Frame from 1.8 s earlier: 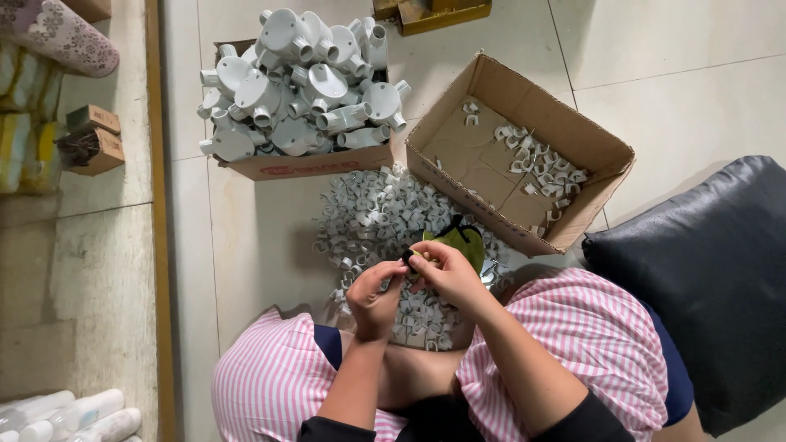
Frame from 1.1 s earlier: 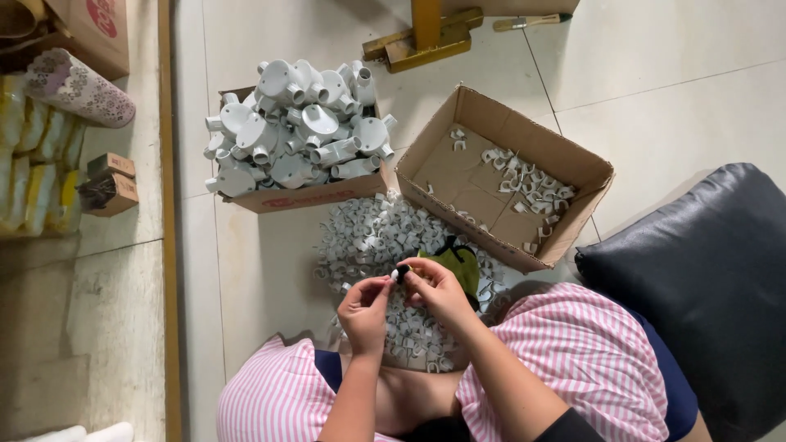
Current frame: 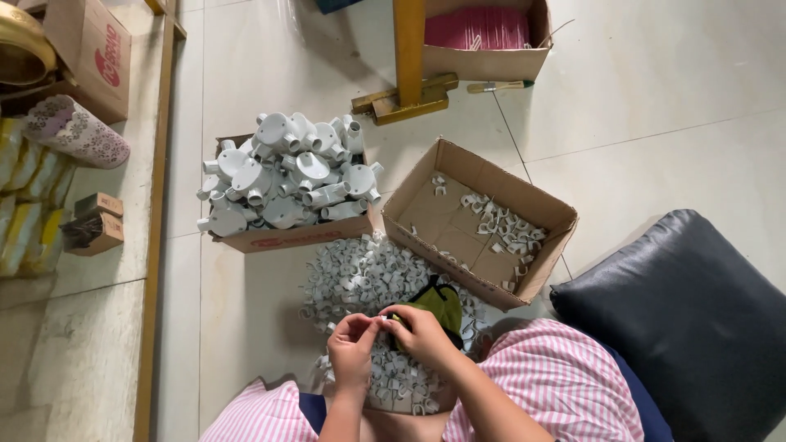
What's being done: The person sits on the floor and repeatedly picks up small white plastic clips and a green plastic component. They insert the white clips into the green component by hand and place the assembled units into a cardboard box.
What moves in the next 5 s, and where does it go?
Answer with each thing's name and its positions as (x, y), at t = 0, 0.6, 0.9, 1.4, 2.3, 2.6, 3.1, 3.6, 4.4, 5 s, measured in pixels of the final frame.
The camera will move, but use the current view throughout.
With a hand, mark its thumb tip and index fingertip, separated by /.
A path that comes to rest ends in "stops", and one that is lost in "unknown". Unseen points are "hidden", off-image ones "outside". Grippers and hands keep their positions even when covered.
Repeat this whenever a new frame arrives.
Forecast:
green cloth with black trim: (438, 307) (444, 299) (426, 312) (433, 308) (430, 311) (423, 314) (422, 308) (418, 314) (420, 315) (423, 306)
left hand: (378, 319)/(371, 321) (390, 344)/(369, 311) (373, 337)/(371, 319) (373, 314)/(375, 304) (383, 326)/(389, 316) (381, 317)/(388, 313) (384, 319)/(379, 317) (384, 324)/(392, 309) (379, 317)/(393, 335) (374, 316)/(387, 342)
right hand: (383, 321)/(379, 318) (473, 263)/(459, 252) (434, 278)/(423, 272) (395, 314)/(384, 293) (379, 336)/(380, 314) (394, 312)/(389, 300) (378, 331)/(374, 315) (397, 306)/(400, 305) (398, 311)/(396, 300) (395, 319)/(389, 315)

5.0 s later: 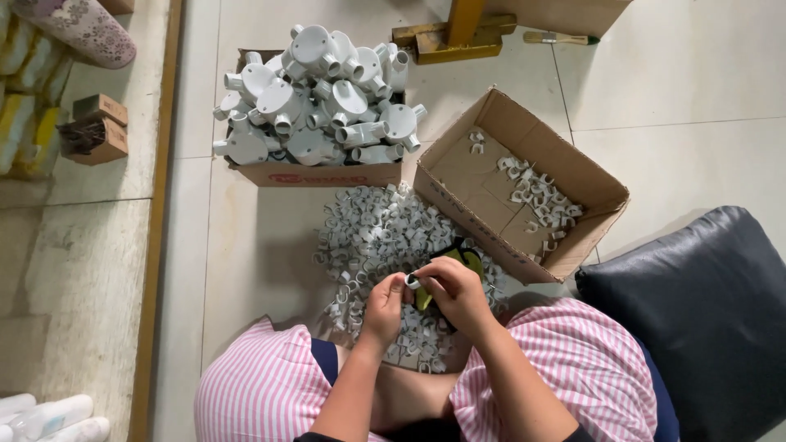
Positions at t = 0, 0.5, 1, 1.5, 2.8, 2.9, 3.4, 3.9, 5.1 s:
green cloth with black trim: (454, 270) (461, 272) (447, 289) (484, 275) (487, 268) (488, 267) (463, 282) (466, 271) (460, 267)
small white plastic clip: (411, 281) (418, 283) (409, 276) (521, 219) (523, 232) (527, 232) hidden hidden hidden
small white plastic clip: hidden hidden hidden hidden (403, 287) (404, 286) (387, 273) (407, 278) (413, 277)
left hand: (398, 273)/(408, 301) (406, 279)/(407, 302) (397, 272)/(402, 296) (403, 278)/(401, 278) (406, 299)/(404, 291) (404, 296)/(403, 288) (385, 277)/(387, 261) (400, 275)/(411, 262) (404, 273)/(414, 273)
right hand: (421, 279)/(416, 275) (424, 284)/(418, 268) (453, 264)/(441, 260) (521, 235)/(513, 216) (531, 239)/(516, 227) (533, 238)/(520, 226) (477, 248)/(471, 233) (430, 273)/(426, 244) (431, 285)/(421, 279)

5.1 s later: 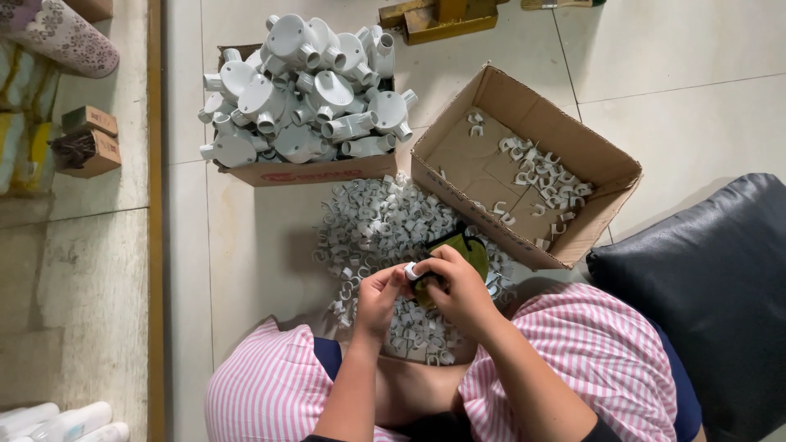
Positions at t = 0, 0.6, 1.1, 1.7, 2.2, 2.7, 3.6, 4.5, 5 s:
green cloth with black trim: (459, 259) (439, 278) (452, 259) (456, 257) (457, 256) (455, 281) (461, 278) (459, 262) (464, 262)
small white plastic clip: (411, 271) (412, 265) (423, 282) (417, 278) (425, 276) (462, 235) hidden hidden hidden
left hand: (402, 267)/(413, 266) (421, 282)/(407, 262) (441, 294)/(424, 283) (424, 285)/(418, 282) (432, 288)/(422, 278) (430, 282)/(407, 249) (416, 271)/(410, 269) (419, 277)/(421, 267) (411, 273)/(414, 270)
right hand: (430, 279)/(419, 274) (431, 261)/(422, 252) (432, 258)/(427, 258) (424, 269)/(425, 265) (427, 267)/(434, 263) (450, 246)/(447, 234) (454, 261)/(448, 252) (424, 271)/(419, 259) (425, 268)/(417, 256)

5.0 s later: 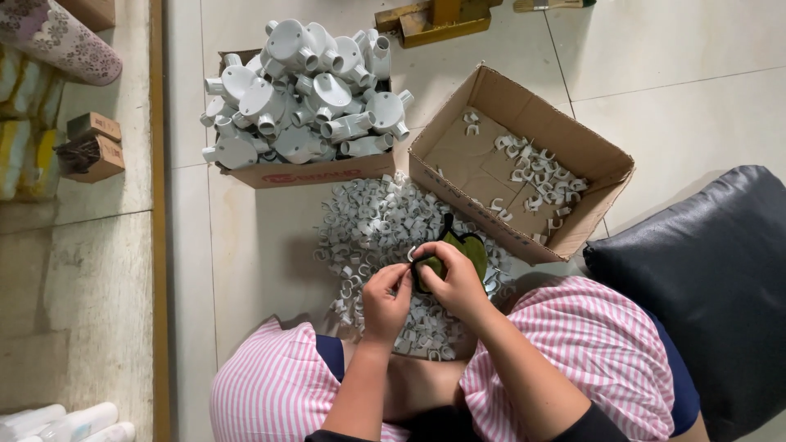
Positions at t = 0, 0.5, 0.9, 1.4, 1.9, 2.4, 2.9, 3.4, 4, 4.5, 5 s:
green cloth with black trim: (461, 257) (447, 267) (458, 253) (451, 263) (450, 267) (446, 273) (458, 271) (461, 267) (454, 271) (480, 256) (505, 269)
small white plastic clip: (414, 254) (414, 258) (426, 275) (416, 266) (413, 275) (404, 265) hidden hidden (436, 233) (461, 187) (483, 145)
left hand: (409, 269)/(412, 266) (402, 267)/(415, 270) (425, 277)/(427, 293) (406, 270)/(420, 296) (411, 275)/(402, 298) (396, 266)/(391, 290) (404, 262)/(413, 272) (414, 279)/(408, 248) (437, 284)/(430, 242) (399, 275)/(397, 250) (411, 276)/(411, 268)
right hand: (422, 264)/(415, 253) (448, 248)/(434, 233) (435, 269)/(426, 259) (424, 277)/(415, 245) (418, 272)/(413, 272) (427, 260)/(413, 253) (450, 239)/(446, 237) (433, 263)/(433, 243) (445, 236)/(441, 231) (509, 222)/(502, 210) (549, 257)/(551, 251)

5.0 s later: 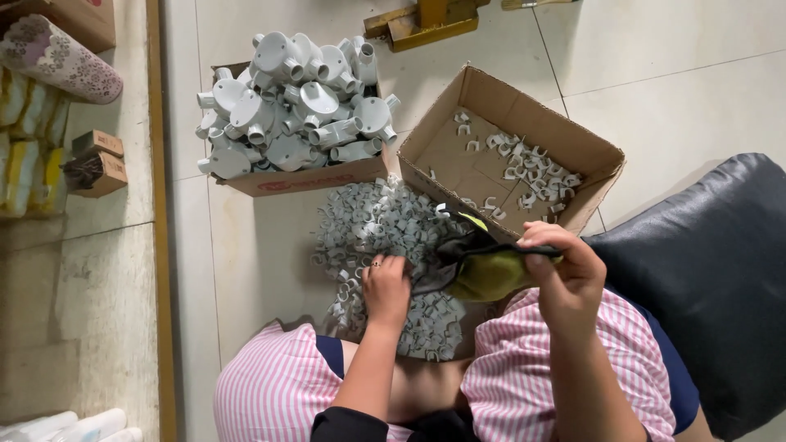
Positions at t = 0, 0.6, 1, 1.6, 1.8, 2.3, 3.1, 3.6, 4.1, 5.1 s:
green cloth with black trim: (484, 268) (459, 262) (439, 268) (437, 269) (437, 274) (437, 270) (430, 268) (433, 274) (447, 290) (453, 265)
small white plastic clip: hidden hidden (400, 256) (397, 256) (405, 259) (401, 269) (396, 252) (410, 265) (487, 197) hidden
left hand: (405, 278)/(404, 270) (402, 262)/(396, 245) (398, 258)/(400, 245) (392, 255)/(392, 242) (400, 258)/(401, 245) (400, 260)/(399, 255) (389, 256)/(404, 271) (398, 265)/(403, 289) (484, 214)/(480, 223) (393, 280)/(397, 278)
right hand: (526, 254)/(529, 248) (411, 262)/(404, 246) (409, 255)/(409, 252) (407, 265)/(415, 268) (415, 261)/(414, 262) (412, 271)/(399, 251) (424, 241)/(416, 229) (421, 241)/(420, 248) (435, 267)/(444, 279) (456, 227)/(453, 233)

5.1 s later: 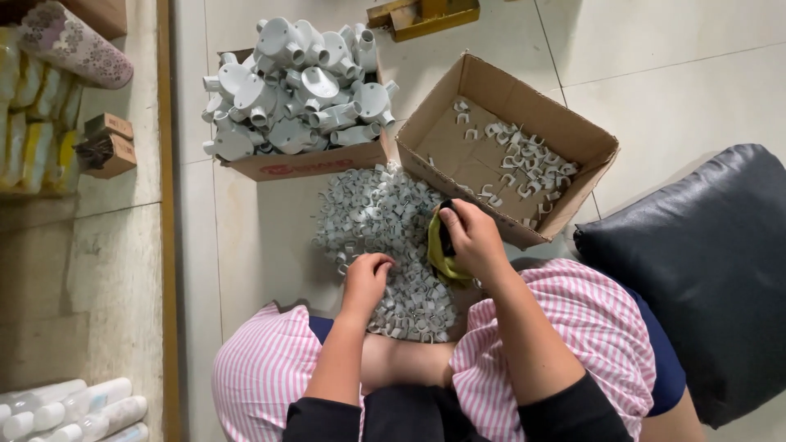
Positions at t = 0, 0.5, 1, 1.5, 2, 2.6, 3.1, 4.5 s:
green cloth with black trim: (443, 246) (447, 248) (428, 258) (420, 251) (423, 241) (423, 249) stops
left hand: (388, 263)/(392, 261) (406, 273)/(401, 268) (397, 250)/(402, 248) (390, 249)/(390, 246) (396, 251)/(395, 248) (401, 253)/(390, 232) (415, 261)/(409, 248) (402, 247)/(405, 244)
right hand: (447, 209)/(444, 215) (461, 216)/(451, 217) (416, 238)/(408, 234) (408, 236)/(400, 229) (406, 244)/(401, 237) (407, 245)/(402, 236) (406, 236)/(405, 237) (412, 236)/(403, 231)

